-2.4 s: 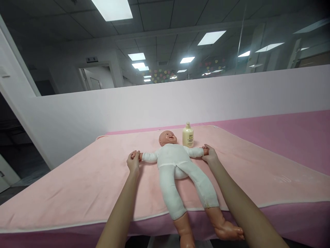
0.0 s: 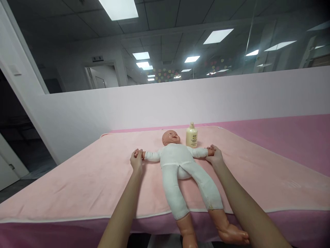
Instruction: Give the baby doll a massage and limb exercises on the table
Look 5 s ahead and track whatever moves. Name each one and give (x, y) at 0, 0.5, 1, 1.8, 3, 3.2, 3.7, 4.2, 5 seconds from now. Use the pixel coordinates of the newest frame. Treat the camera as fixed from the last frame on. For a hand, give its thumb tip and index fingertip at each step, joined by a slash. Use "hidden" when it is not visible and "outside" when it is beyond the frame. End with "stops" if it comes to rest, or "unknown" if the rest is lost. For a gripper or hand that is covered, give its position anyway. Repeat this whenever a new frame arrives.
left hand: (141, 150)/(138, 149) (134, 152)/(138, 150) (142, 150)/(139, 149) (137, 153)/(139, 150) (136, 150)/(139, 149) (134, 150)/(139, 149) (142, 149)/(139, 148) (139, 151)/(138, 149) (150, 153)/(149, 148)
right hand: (211, 147)/(212, 148) (224, 149)/(216, 147) (214, 146)/(213, 147) (219, 149)/(215, 146) (212, 147)/(212, 147) (219, 149)/(213, 146) (212, 146)/(210, 146) (208, 147)/(212, 148) (212, 174)/(212, 170)

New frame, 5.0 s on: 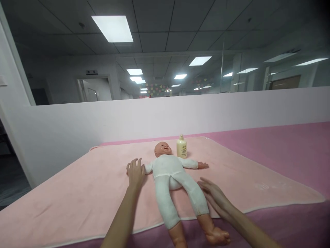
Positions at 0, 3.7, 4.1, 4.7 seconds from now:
right hand: (201, 182)/(200, 178) (164, 131)/(169, 128) (162, 141)/(167, 141) (164, 144)/(168, 145)

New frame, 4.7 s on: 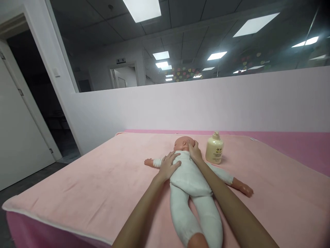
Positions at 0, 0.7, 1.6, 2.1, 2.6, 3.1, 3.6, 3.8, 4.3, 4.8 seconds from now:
left hand: (181, 162)/(181, 155) (171, 163)/(172, 161) (172, 160)/(174, 158) (185, 180)/(187, 169) (183, 176)/(188, 174) (178, 164)/(180, 158) (181, 168)/(183, 165) (181, 168)/(183, 166) (182, 164)/(186, 156) (180, 161)/(182, 158)
right hand: (188, 141)/(193, 141) (201, 167)/(196, 164) (192, 186)/(191, 184) (194, 177)/(191, 176) unknown

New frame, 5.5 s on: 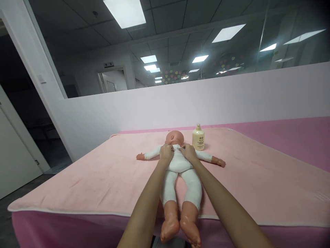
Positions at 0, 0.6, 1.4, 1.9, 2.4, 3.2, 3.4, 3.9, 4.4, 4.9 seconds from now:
left hand: (171, 150)/(174, 150) (168, 151)/(169, 149) (163, 154)/(164, 148) (163, 154)/(165, 148) (163, 154)/(166, 148) stops

